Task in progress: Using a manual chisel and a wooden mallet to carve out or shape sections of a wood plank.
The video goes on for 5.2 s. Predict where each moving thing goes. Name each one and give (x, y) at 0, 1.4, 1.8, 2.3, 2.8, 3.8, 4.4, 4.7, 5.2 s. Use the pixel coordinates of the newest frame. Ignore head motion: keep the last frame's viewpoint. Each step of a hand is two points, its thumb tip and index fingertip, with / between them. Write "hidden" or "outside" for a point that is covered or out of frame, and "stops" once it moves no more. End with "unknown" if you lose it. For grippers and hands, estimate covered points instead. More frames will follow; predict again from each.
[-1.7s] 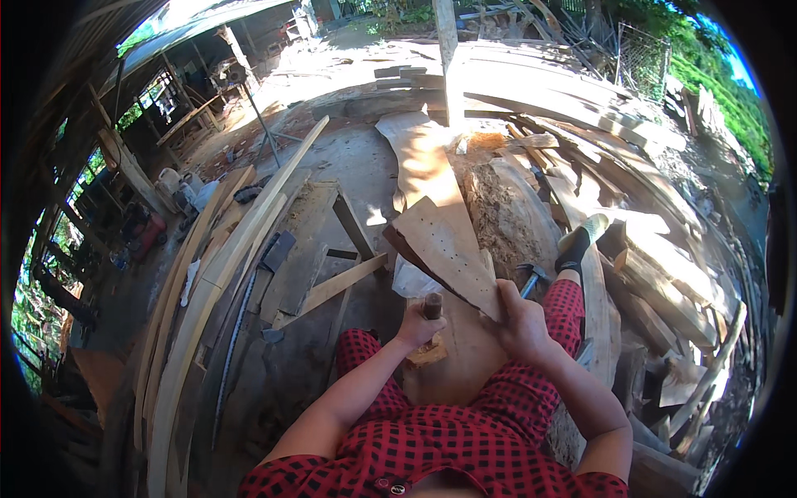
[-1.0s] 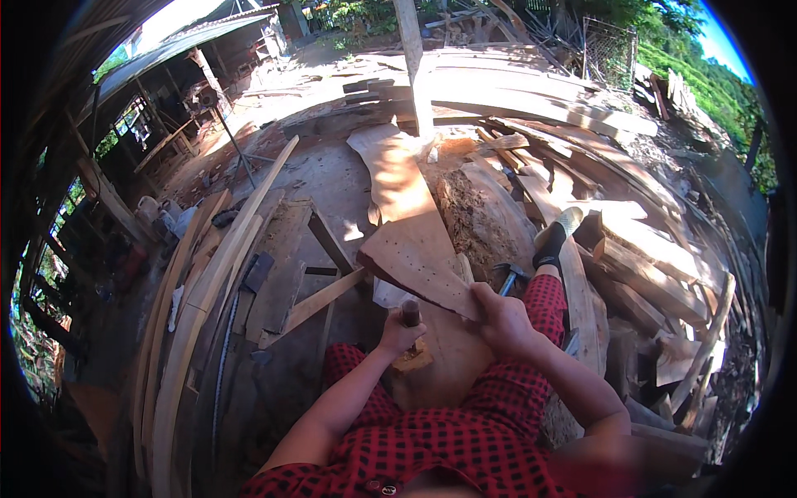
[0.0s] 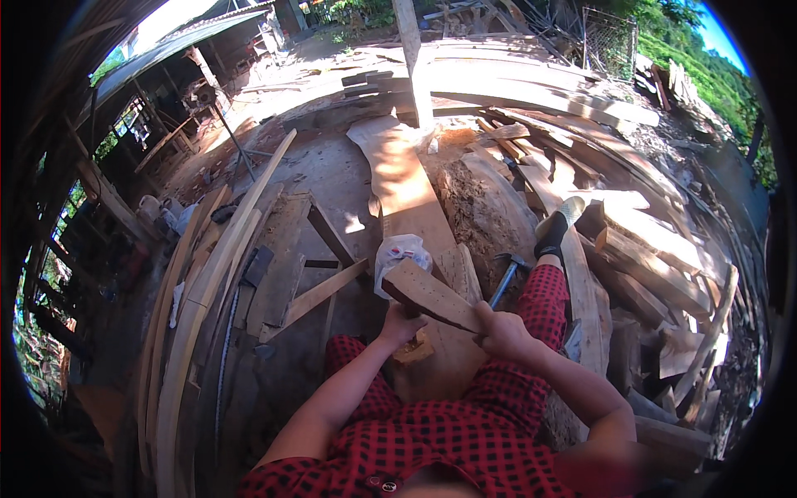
wedge-shaped wooden mallet: (431, 296) (430, 343) (438, 334) (437, 327) (410, 289) (464, 268) (464, 285) (456, 284) (441, 272)
wooden-handled chisel: (412, 334) (365, 336) (367, 320) (383, 319) (403, 310) (369, 324) (392, 318) (396, 319) (410, 316)
left hand: (424, 315)/(419, 313) (380, 328)/(374, 328) (380, 311)/(374, 315) (397, 317)/(392, 319) (418, 310)/(408, 307) (379, 316)/(375, 317) (408, 323)/(403, 321) (412, 325)/(407, 325) (423, 326)/(418, 322)
right hand: (480, 333)/(484, 309) (442, 375)/(450, 368) (444, 368)/(454, 364) (446, 363)/(454, 359) (461, 320)/(468, 301) (480, 320)/(490, 310) (483, 337)/(493, 327) (478, 337)/(486, 323) (473, 331)/(485, 307)

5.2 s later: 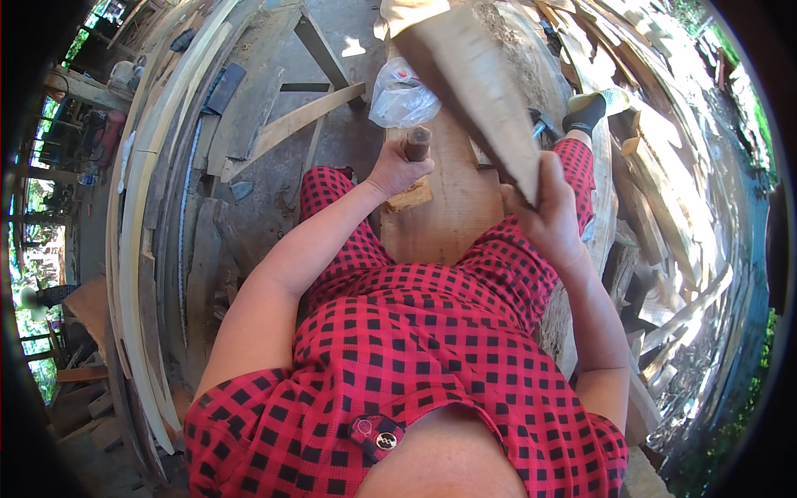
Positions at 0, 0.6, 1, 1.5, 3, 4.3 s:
wedge-shaped wooden mallet: (477, 100) (452, 114) (458, 113) (507, 91) (527, 127) (496, 174)
wooden-handled chisel: (415, 149) (418, 149) (417, 150) (422, 151) (438, 153) (422, 150)
left hand: (429, 165)/(425, 159) (429, 164)/(429, 156) (430, 164)/(425, 160) (434, 164)/(429, 161) (446, 171)/(443, 157) (436, 165)/(426, 160)
right hand: (504, 190)/(527, 163) (503, 193)/(521, 166) (502, 196)/(520, 169) (506, 185)/(530, 166) (516, 212)/(537, 199) (493, 224)/(501, 224)

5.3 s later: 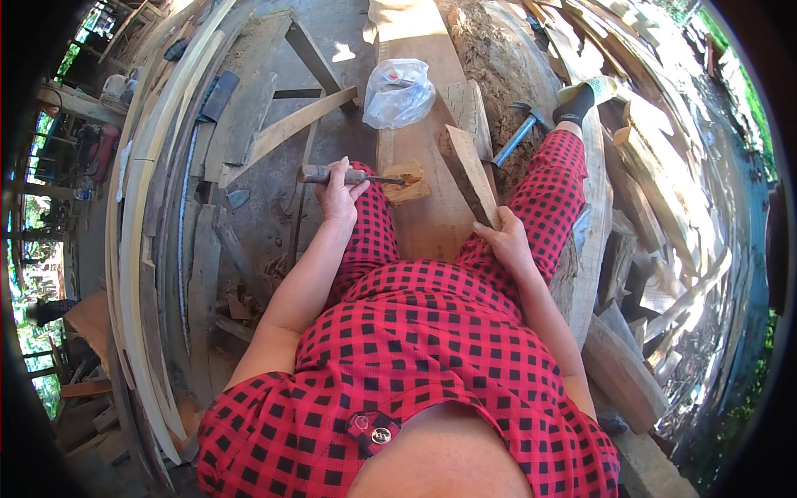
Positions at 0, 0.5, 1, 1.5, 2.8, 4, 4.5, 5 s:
wedge-shaped wooden mallet: (470, 176) (470, 176) (319, 166) (330, 164) (443, 182) (421, 68) (454, 49) (441, 132)
wooden-handled chisel: (351, 177) (352, 184) (348, 189) (361, 184) (390, 149) (410, 134) (421, 143) (414, 171)
left hand: (345, 160)/(343, 164) (345, 170)/(345, 176) (346, 172)/(347, 180) (354, 170)/(352, 170) (394, 170)/(400, 152) (414, 151)/(418, 142) (427, 159)/(427, 150) (421, 163)/(423, 150)
right hand: (476, 224)/(488, 225) (478, 224)/(491, 224) (387, 174)/(396, 147) (405, 164)/(393, 142) (450, 224)/(457, 224) (490, 138)/(507, 111) (503, 146)/(517, 122) (490, 192)/(506, 168)

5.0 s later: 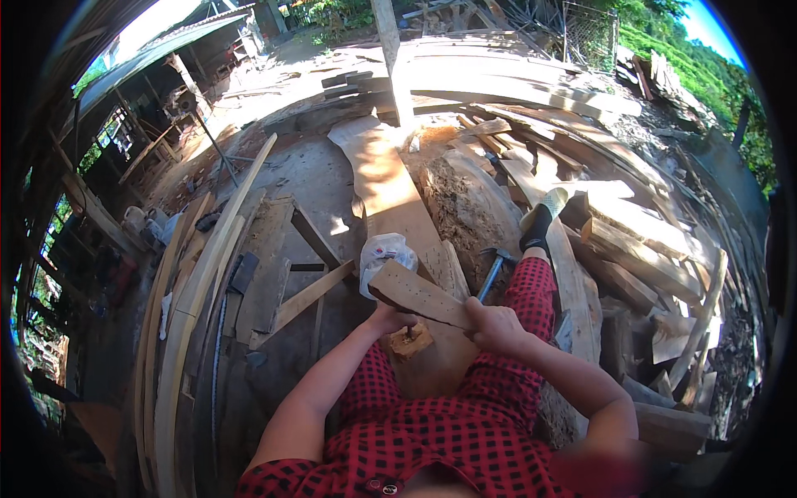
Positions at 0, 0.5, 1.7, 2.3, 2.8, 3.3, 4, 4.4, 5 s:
wedge-shaped wooden mallet: (420, 296) (432, 327) (435, 329) (367, 288) (307, 319) (368, 338) (435, 329) stops
wooden-handled chisel: (408, 329) (362, 334) (365, 346) (363, 343) (370, 339) (375, 329) (382, 313) (372, 312) (396, 302)
left hand: (413, 321)/(413, 311) (361, 326)/(359, 328) (361, 338)/(361, 339) (365, 332)/(367, 340) (374, 330)/(373, 335) (369, 337)/(357, 333) (395, 311)/(386, 310) (382, 309)/(369, 301) (406, 300)/(398, 291)
right hand: (466, 333)/(475, 312) (436, 358)/(444, 354) (441, 361)/(451, 358) (410, 330)/(416, 313) (380, 326)/(373, 307) (427, 344)/(418, 328) (441, 359)/(451, 356) (436, 359)/(448, 357) (433, 358)/(445, 357)

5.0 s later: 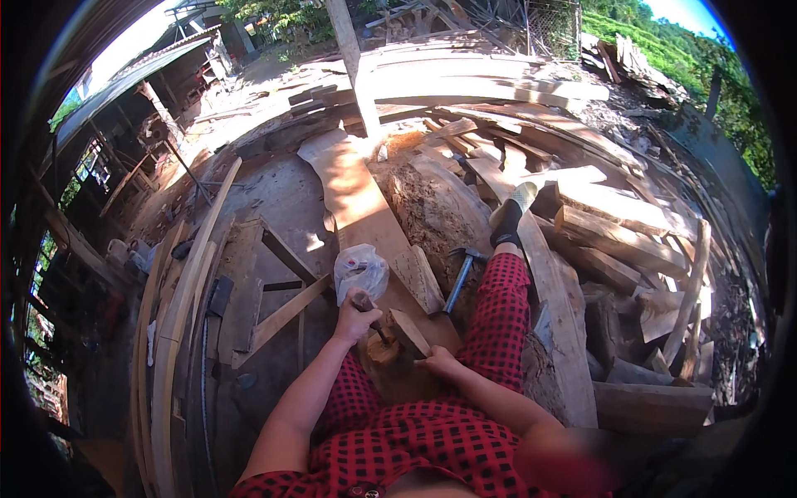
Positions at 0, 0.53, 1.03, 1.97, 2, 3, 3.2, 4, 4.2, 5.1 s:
wedge-shaped wooden mallet: (408, 335) (407, 333) (407, 331) (410, 331) (409, 331) (427, 240) (407, 285) (409, 278) (414, 245) (414, 300)
wooden-handled chisel: (367, 311) (361, 309) (360, 309) (365, 311) (365, 311) (379, 301) (385, 300) (391, 300) (392, 297) (364, 316)
left hand: (378, 308)/(369, 300) (370, 305)/(362, 294) (370, 302)/(365, 301) (373, 312)/(372, 305) (374, 312)/(373, 305) (392, 307)/(387, 302) (396, 309)/(391, 298) (403, 306)/(396, 300) (404, 306)/(400, 294) (411, 303)/(406, 292)
right hand: (413, 362)/(426, 360) (410, 363)/(424, 359) (406, 364)/(424, 352) (417, 364)/(429, 356) (418, 364)/(429, 356) (430, 303)/(443, 282) (450, 321)/(453, 298) (456, 314)/(458, 289) (440, 305)/(452, 277) (450, 338)/(456, 321)

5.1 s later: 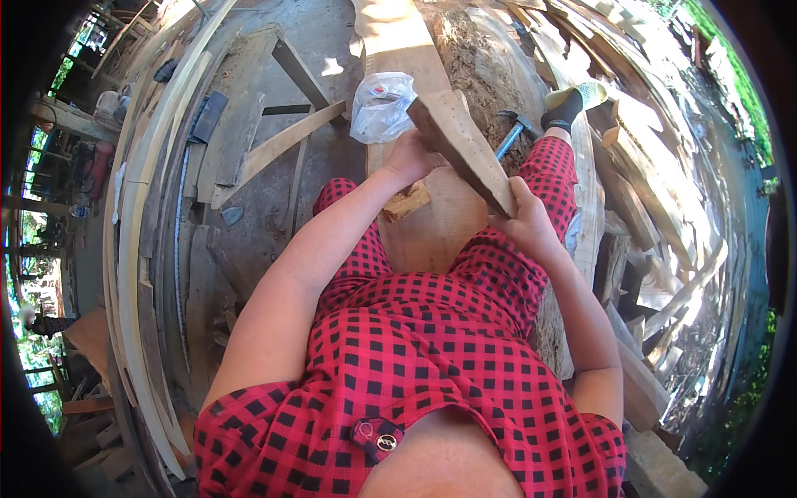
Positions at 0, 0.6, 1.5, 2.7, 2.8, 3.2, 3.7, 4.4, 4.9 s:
wedge-shaped wooden mallet: (461, 151) (435, 199) (436, 199) (333, 170) (289, 149) (311, 144) (418, 154) (428, 189) (430, 189)
wooden-handled chisel: (387, 155) (360, 166) (347, 187) (379, 190) (355, 185) (350, 188) (345, 194) (357, 164) (364, 162)
left hand: (448, 153)/(445, 138) (370, 146)/(363, 158) (348, 176)/(337, 178) (371, 182)/(363, 172) (364, 180)/(355, 169) (359, 179)/(347, 174) (334, 183)/(326, 185) (368, 166)/(360, 152) (376, 168)/(368, 151)
right hand: (492, 213)/(506, 194) (436, 240)/(449, 235) (438, 237)/(450, 235) (416, 195)/(413, 166) (397, 183)/(389, 147) (415, 179)/(407, 152) (429, 208)/(441, 204) (435, 227)/(444, 226) (437, 229)/(446, 228)

